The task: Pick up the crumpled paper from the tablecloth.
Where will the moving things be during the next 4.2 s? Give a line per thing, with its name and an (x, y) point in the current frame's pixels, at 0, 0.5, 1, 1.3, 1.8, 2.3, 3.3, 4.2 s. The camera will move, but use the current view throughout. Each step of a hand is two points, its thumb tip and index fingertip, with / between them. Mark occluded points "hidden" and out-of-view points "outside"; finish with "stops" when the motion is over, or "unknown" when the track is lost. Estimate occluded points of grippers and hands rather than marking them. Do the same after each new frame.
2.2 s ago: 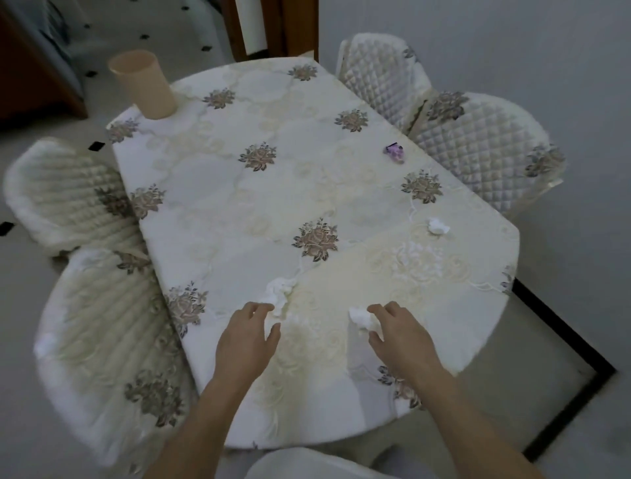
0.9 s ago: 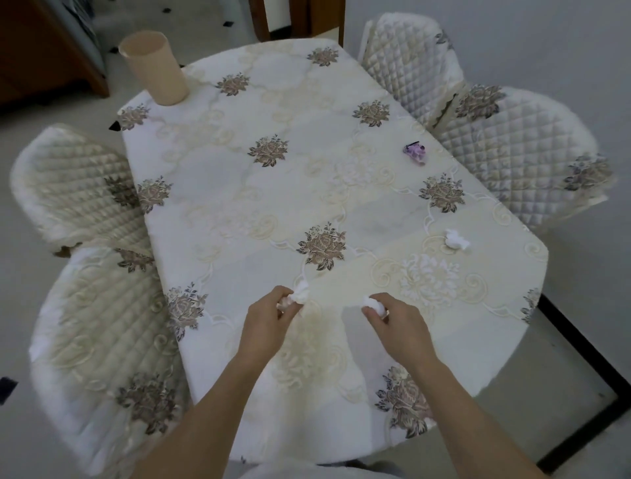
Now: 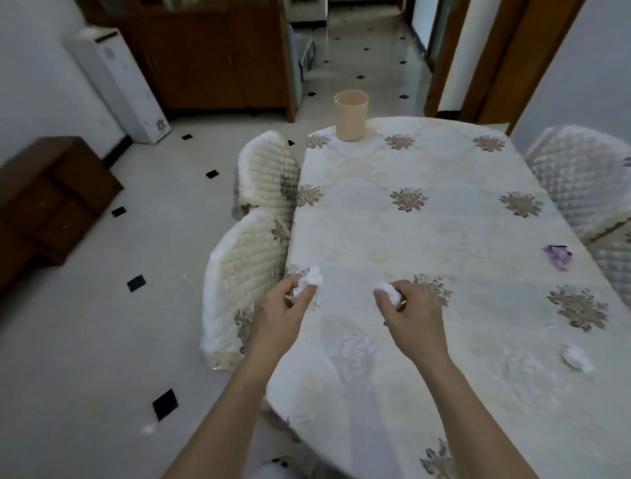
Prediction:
crumpled white paper: (309, 282) (106, 344) outside outside (25, 216) (87, 141) (173, 75) (279, 43)
crumpled white paper: (389, 293) (217, 302) (68, 288) (49, 278) (88, 212) (132, 145) (203, 87) (297, 56)
left hand: (311, 287)/(307, 302) (114, 341)/(110, 366) outside outside (32, 218)/(32, 229) (90, 144)/(87, 155) (174, 76)/(171, 85) (280, 43)/(276, 48)
right hand: (380, 293)/(386, 308) (205, 306)/(220, 319) (54, 290)/(74, 299) (36, 279)/(56, 288) (81, 212)/(96, 220) (128, 145)/(133, 151) (200, 84)/(204, 93) (296, 54)/(296, 62)

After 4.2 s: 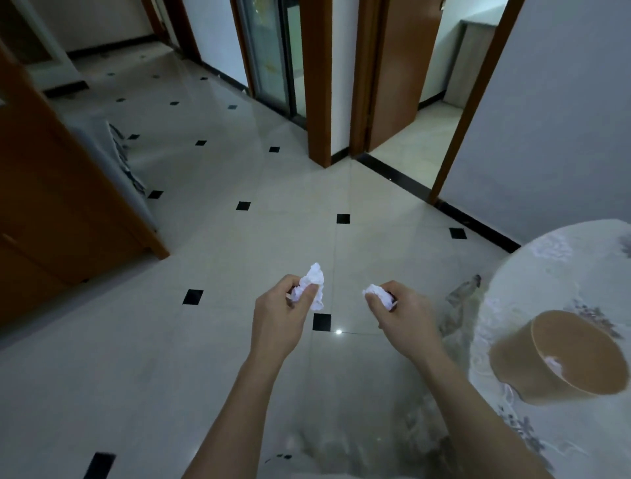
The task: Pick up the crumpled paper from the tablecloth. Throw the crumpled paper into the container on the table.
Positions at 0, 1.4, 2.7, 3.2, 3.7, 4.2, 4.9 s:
crumpled white paper: (311, 285) (600, 288) hidden hidden hidden hidden hidden
crumpled white paper: (380, 295) outside hidden hidden hidden hidden hidden
left hand: (311, 286)/(305, 302) (599, 292)/(584, 287) outside outside outside unknown
right hand: (373, 292)/(388, 313) outside outside outside outside unknown

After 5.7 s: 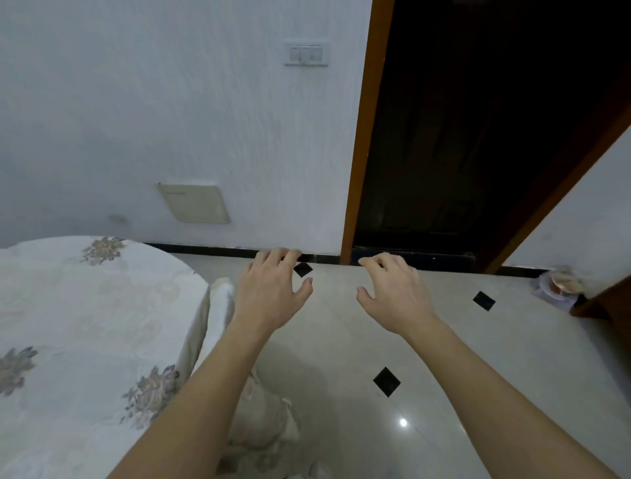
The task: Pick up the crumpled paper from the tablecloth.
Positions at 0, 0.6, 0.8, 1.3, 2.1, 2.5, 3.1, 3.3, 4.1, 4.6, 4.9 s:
left hand: (307, 280)/(295, 258) (298, 192)/(285, 181) (286, 173)/(272, 165) (227, 163)/(210, 160) (99, 146)/(78, 146) (41, 148)/(19, 153) outside outside outside outside outside
right hand: (359, 284)/(362, 257) (334, 191)/(333, 178) (322, 162)/(318, 152) (259, 155)/(252, 148) (131, 138)/(126, 137) (64, 140)/(57, 139) outside outside outside outside outside

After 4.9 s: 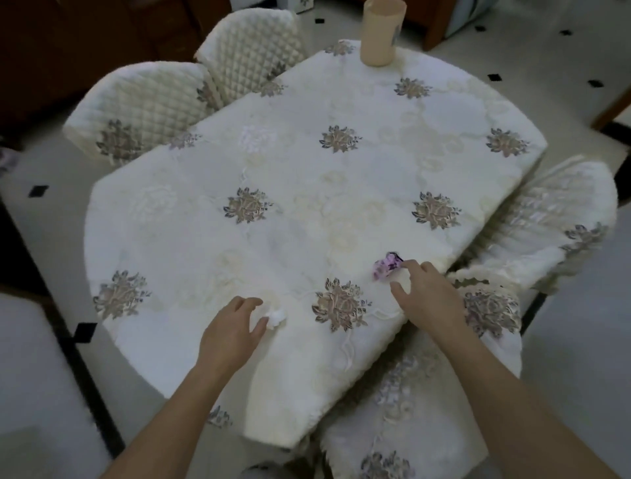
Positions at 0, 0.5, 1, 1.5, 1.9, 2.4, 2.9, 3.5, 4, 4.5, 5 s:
crumpled white paper: (273, 317) (277, 314) (281, 317) (259, 268) (214, 271) (6, 399) outside outside outside outside outside
crumpled purple paper: (388, 265) (383, 263) (370, 274) (357, 254) (322, 247) (158, 310) outside outside outside outside outside
left hand: (266, 317)/(261, 302) (279, 314)/(273, 308) (282, 318)/(278, 318) (266, 266)/(266, 271) (222, 271)/(219, 277) (11, 394)/(12, 409) outside outside outside outside outside
right hand: (396, 282)/(406, 270) (371, 267)/(394, 253) (362, 273)/(373, 281) (346, 252)/(351, 257) (311, 248)/(317, 259) (144, 318)/(159, 329) outside outside outside outside outside

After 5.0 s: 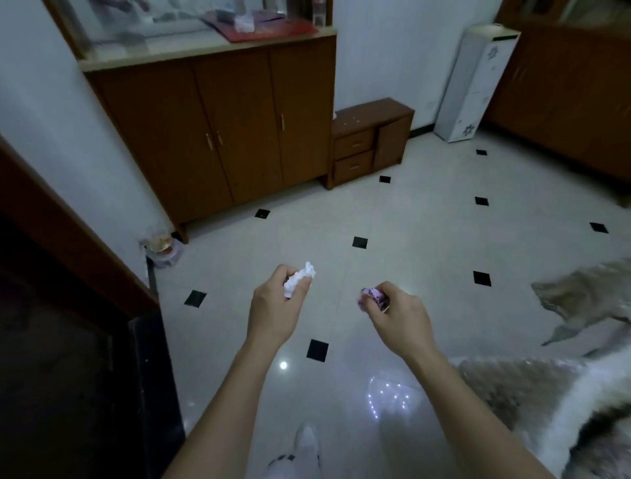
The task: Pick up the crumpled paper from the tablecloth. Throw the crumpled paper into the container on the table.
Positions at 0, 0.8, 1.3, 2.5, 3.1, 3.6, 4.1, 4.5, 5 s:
crumpled white paper: (299, 278) (408, 172) (505, 138) outside outside outside outside outside outside
crumpled purple paper: (374, 298) (454, 209) (542, 171) outside outside outside outside outside outside
left hand: (309, 275)/(297, 293) (415, 172)/(406, 178) (513, 137)/(502, 143) outside outside outside outside outside outside
right hand: (367, 296)/(372, 311) (451, 206)/(450, 215) (539, 168)/(538, 176) outside outside outside outside outside outside

